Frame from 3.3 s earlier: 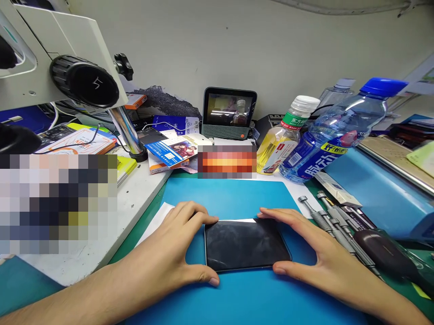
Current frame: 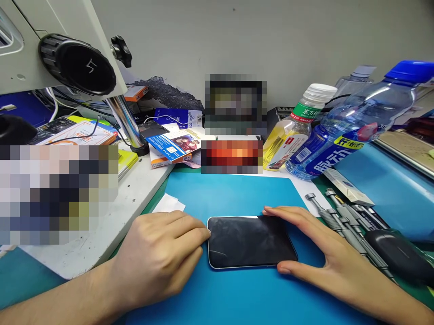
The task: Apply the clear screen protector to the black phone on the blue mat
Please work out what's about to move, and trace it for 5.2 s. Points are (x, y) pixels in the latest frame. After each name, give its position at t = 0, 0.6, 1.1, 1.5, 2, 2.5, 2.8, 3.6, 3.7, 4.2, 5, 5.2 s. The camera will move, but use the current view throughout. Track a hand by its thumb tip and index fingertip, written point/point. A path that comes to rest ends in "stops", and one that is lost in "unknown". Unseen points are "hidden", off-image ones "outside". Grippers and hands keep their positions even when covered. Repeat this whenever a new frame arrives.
clear screen protector: (250, 241) (250, 241) (250, 245) (250, 245) (248, 247) (248, 248) (248, 248) (249, 247) (248, 247) (253, 246) (251, 252) (251, 252)
left hand: (198, 234)/(213, 235) (206, 240)/(215, 238) (222, 268)/(213, 242) (215, 267)/(208, 243) (205, 268)/(204, 243) (207, 270)/(204, 242) (206, 267)/(204, 241) (205, 269)/(203, 241) (205, 268)/(203, 240) (221, 272)/(211, 243) (215, 263)/(218, 242) (217, 265)/(213, 244)
right hand: (277, 258)/(267, 210) (275, 258)/(265, 211) (279, 266)/(265, 211) (287, 269)/(270, 213) (291, 272)/(272, 215) (293, 273)/(273, 216) (292, 272)/(272, 215) (290, 272)/(270, 214) (291, 271)/(270, 213) (298, 282)/(272, 207) (233, 305)/(226, 240) (246, 306)/(238, 241)

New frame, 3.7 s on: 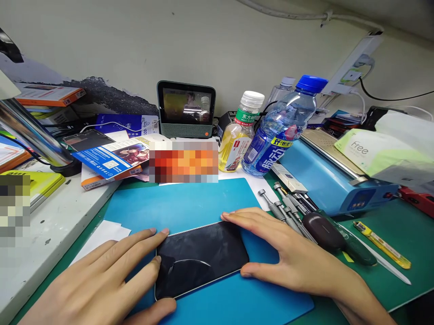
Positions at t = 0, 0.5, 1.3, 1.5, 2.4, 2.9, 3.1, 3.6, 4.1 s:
left hand: (157, 295)/(156, 262) (168, 300)/(158, 267) (166, 288)/(165, 264) (167, 291)/(159, 268) (169, 301)/(158, 267) (173, 285)/(179, 244) (167, 282)/(183, 251) (168, 290)/(180, 253) (171, 294)/(181, 253)
right hand: (240, 273)/(222, 216) (244, 284)/(225, 209) outside/(174, 259) outside/(188, 256) (250, 282)/(244, 234) (253, 279)/(244, 235) (245, 280)/(236, 236) (238, 278)/(231, 229) outside/(192, 235)

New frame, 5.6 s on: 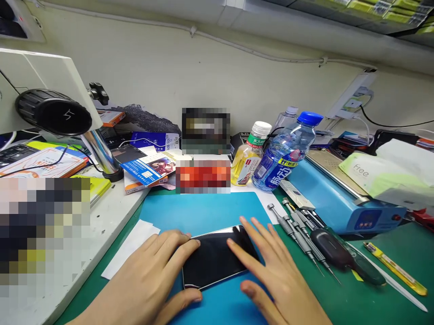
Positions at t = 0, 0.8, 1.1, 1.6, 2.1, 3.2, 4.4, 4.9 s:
left hand: (204, 291)/(200, 248) (202, 291)/(200, 243) (200, 292)/(200, 242) (201, 281)/(201, 238) (201, 286)/(201, 239) (192, 277)/(202, 234) (196, 279)/(204, 234) (198, 281)/(203, 236)
right hand: (235, 284)/(227, 239) (234, 315)/(228, 267) unknown

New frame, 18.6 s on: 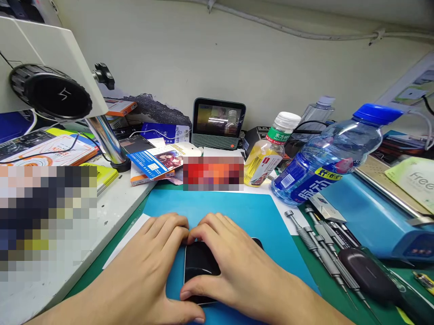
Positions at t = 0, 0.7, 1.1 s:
left hand: (201, 317)/(190, 246) (202, 306)/(195, 241) (201, 305)/(196, 246)
right hand: (178, 300)/(190, 248) (189, 240)/(196, 240) (196, 240)/(192, 233)

